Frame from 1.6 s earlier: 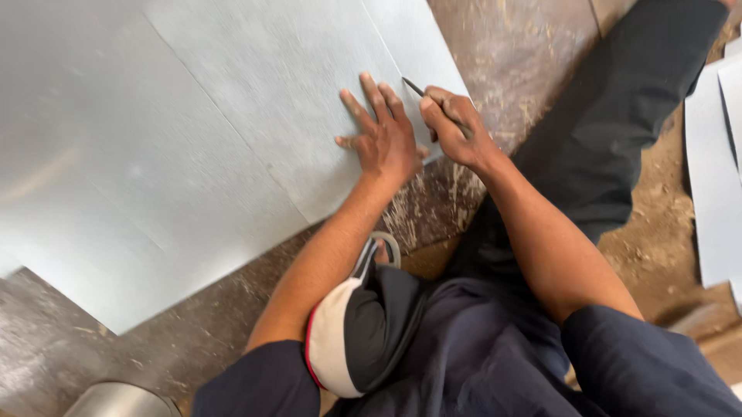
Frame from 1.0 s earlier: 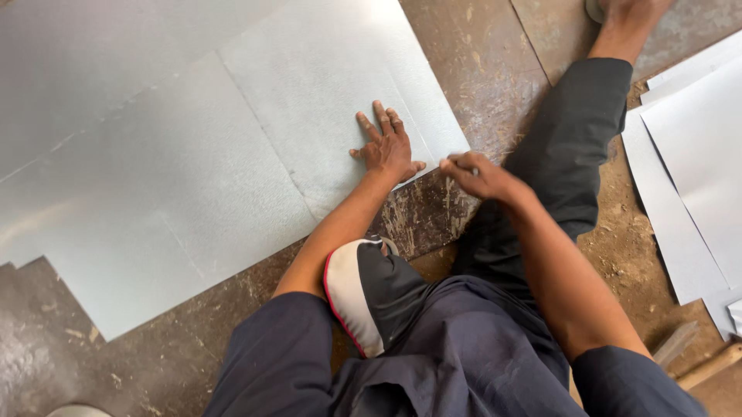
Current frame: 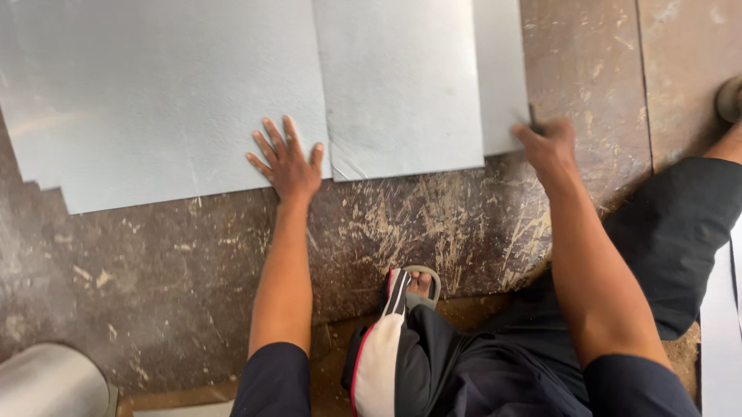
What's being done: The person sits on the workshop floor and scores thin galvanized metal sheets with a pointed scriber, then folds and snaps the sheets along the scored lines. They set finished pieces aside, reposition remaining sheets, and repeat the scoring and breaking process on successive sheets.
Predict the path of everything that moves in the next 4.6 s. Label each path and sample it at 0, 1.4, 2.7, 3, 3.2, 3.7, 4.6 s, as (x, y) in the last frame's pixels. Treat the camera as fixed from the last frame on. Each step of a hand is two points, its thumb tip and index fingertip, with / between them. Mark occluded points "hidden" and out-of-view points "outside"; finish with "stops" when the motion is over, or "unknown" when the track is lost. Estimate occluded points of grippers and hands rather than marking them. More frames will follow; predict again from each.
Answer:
pointed metal scriber: (533, 118) hidden outside outside outside outside (741, 288)
small rectangular metal template sheet: (400, 81) (345, 142) (368, 150) stops
large galvanized metal sheet: (261, 93) (582, 110) stops
large galvanized metal sheet: (737, 272) (737, 272) outside outside outside outside outside
left hand: (324, 138)/(282, 108) (331, 251)/(312, 224) unknown
right hand: (513, 125)/(518, 138) (428, 258)/(436, 256) outside outside outside unknown

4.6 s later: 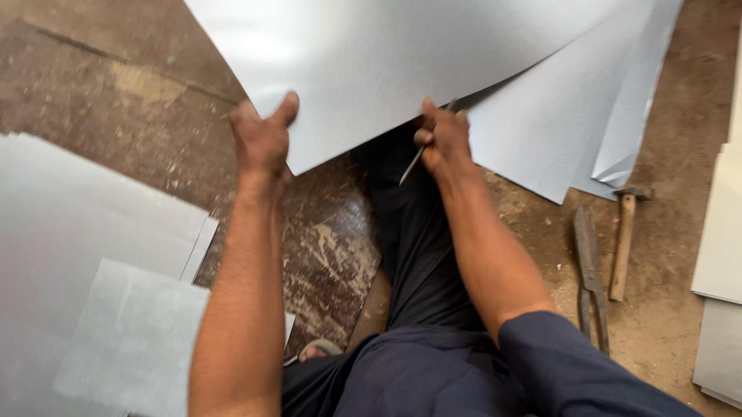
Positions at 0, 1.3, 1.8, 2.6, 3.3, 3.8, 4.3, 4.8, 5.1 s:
pointed metal scriber: (423, 147) (294, 287) (290, 288) (304, 271) (257, 269) (243, 279) (250, 284) (265, 275) (266, 277)
small rectangular metal template sheet: (156, 342) (260, 364) (264, 365) outside (149, 342) (163, 334) (199, 337) (214, 340) (217, 343)
large galvanized metal sheet: (394, 58) (135, 225) stops
left hand: (294, 97)/(291, 98) (181, 413)/outside (173, 410)/outside outside (199, 395)/outside (213, 386)/(209, 398) (219, 395)/(204, 413) (257, 396)/(214, 416) (259, 397)/outside
right hand: (424, 99)/(434, 108) (284, 307)/(306, 298) (286, 310)/(307, 293) (295, 285)/(311, 280) (244, 297)/(243, 275) (242, 300)/(248, 286) (256, 305)/(233, 282) (269, 293)/(268, 277) (270, 295)/(278, 283)

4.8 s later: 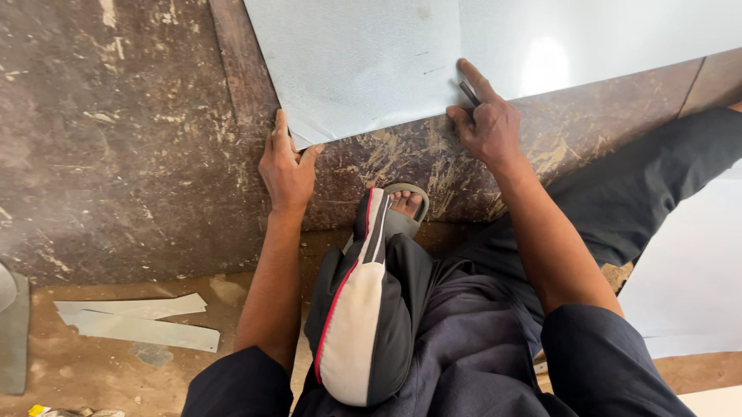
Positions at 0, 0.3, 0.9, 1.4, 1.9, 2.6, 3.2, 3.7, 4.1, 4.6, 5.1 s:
pointed metal scriber: (472, 96) (469, 99) (467, 99) (482, 80) (486, 76) (486, 95) (485, 91) (485, 77) (472, 75) (499, 69) outside
small rectangular metal template sheet: (359, 58) (357, 64) (357, 67) outside outside outside outside outside outside outside outside
left hand: (320, 146)/(280, 109) (318, 148)/(280, 115) (318, 147)/(280, 117) (316, 137)/(279, 107) (326, 138)/(288, 108) (327, 139)/(288, 109) (326, 138)/(288, 109) (321, 139)/(281, 108) (331, 100)/(290, 62) (423, 50)/outside (423, 47)/outside
right hand: (449, 111)/(467, 100) (447, 113)/(463, 116) (445, 112)/(463, 112) (459, 83)/(471, 68) (467, 79)/(474, 76) (469, 77)/(480, 74) (468, 77)/(477, 76) (464, 78)/(478, 83) (456, 81)/(466, 92) (471, 59)/(475, 90) outside

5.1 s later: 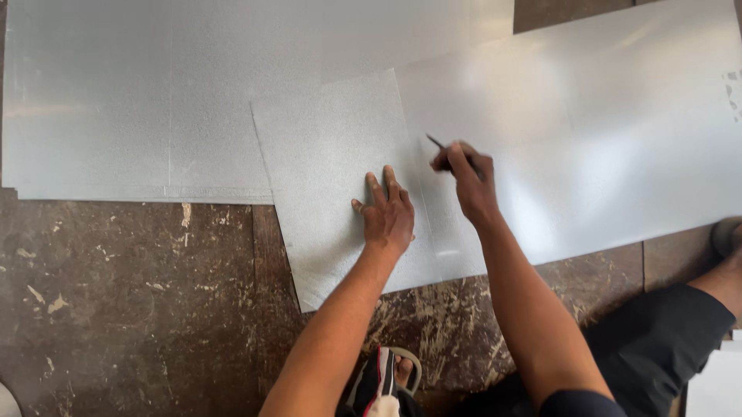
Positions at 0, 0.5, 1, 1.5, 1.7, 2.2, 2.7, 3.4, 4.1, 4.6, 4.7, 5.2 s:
pointed metal scriber: (452, 155) (415, 76) (455, 263) (457, 276) (462, 234) (468, 323) (449, 271) (519, 283) (497, 288) (495, 302) (501, 300) (511, 283)
small rectangular metal template sheet: (342, 188) (342, 185) (342, 194) (343, 190) (340, 197) (347, 215) (353, 189) (398, 199) (384, 198) (395, 221) (401, 226) (417, 234)
large galvanized metal sheet: (527, 148) (527, 148) (527, 148) (527, 148) (527, 148) (527, 148) (451, 187) (289, 179) (257, 214) (470, 221) (479, 226) (492, 237)
left hand: (411, 238)/(396, 185) (404, 220)/(396, 186) (405, 231)/(397, 187) (430, 277)/(410, 219) (431, 282)/(410, 221) (432, 280)/(412, 220) (330, 288)/(290, 272) (298, 251)/(286, 250) (239, 279)/(201, 261) (346, 294)/(324, 237) (350, 288)/(326, 234) (360, 283)/(333, 235)
right hand: (454, 145)/(437, 164) (401, 60)/(403, 86) (452, 263)/(458, 287) (454, 267)/(455, 289) (464, 228)/(457, 251) (459, 318)/(462, 329) (441, 267)/(437, 256) (466, 252)/(477, 251) (454, 279)/(456, 269) (476, 283)/(478, 273) (483, 279)/(484, 270) (492, 269)/(495, 262)

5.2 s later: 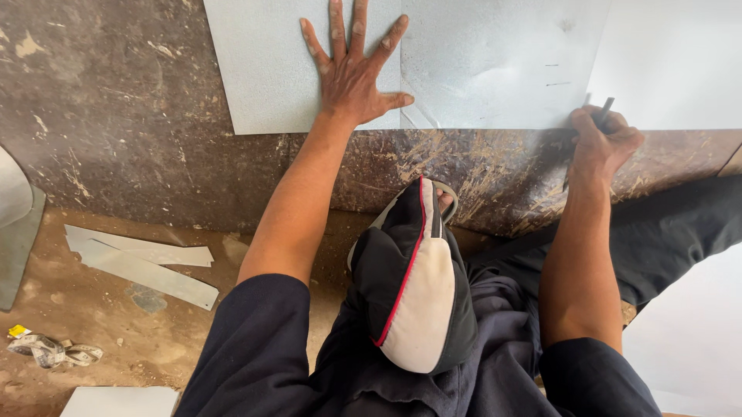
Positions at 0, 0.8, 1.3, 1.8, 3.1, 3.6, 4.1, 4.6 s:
small rectangular metal template sheet: (499, 52) (505, 60) (506, 61) (507, 56) outside (511, 17) (506, 55) outside

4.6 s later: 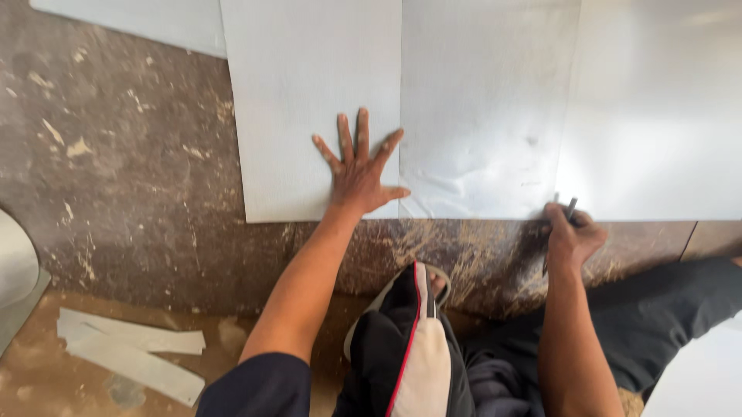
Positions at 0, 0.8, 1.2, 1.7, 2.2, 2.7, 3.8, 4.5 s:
pointed metal scriber: (563, 226) (563, 224) (561, 208) (538, 204) (594, 218) (616, 3) (562, 233) (559, 229)
small rectangular metal template sheet: (483, 104) (485, 92) (474, 98) (476, 84) (469, 89) (466, 99) (460, 91) (459, 107)
left hand: (409, 197)/(400, 132) (409, 197)/(401, 132) (403, 196)/(394, 131) (516, 153)/(524, 84) (516, 163)/(525, 85) (518, 168)/(525, 91) (512, 161)/(522, 90) (513, 217)/(517, 143)
right hand: (552, 203)/(557, 203) (553, 201)/(558, 202) (543, 200)/(552, 205) (524, 200)/(531, 209) (602, 189)/(569, 200) outside/(591, 14) (566, 221)/(554, 246) (561, 220)/(543, 238)

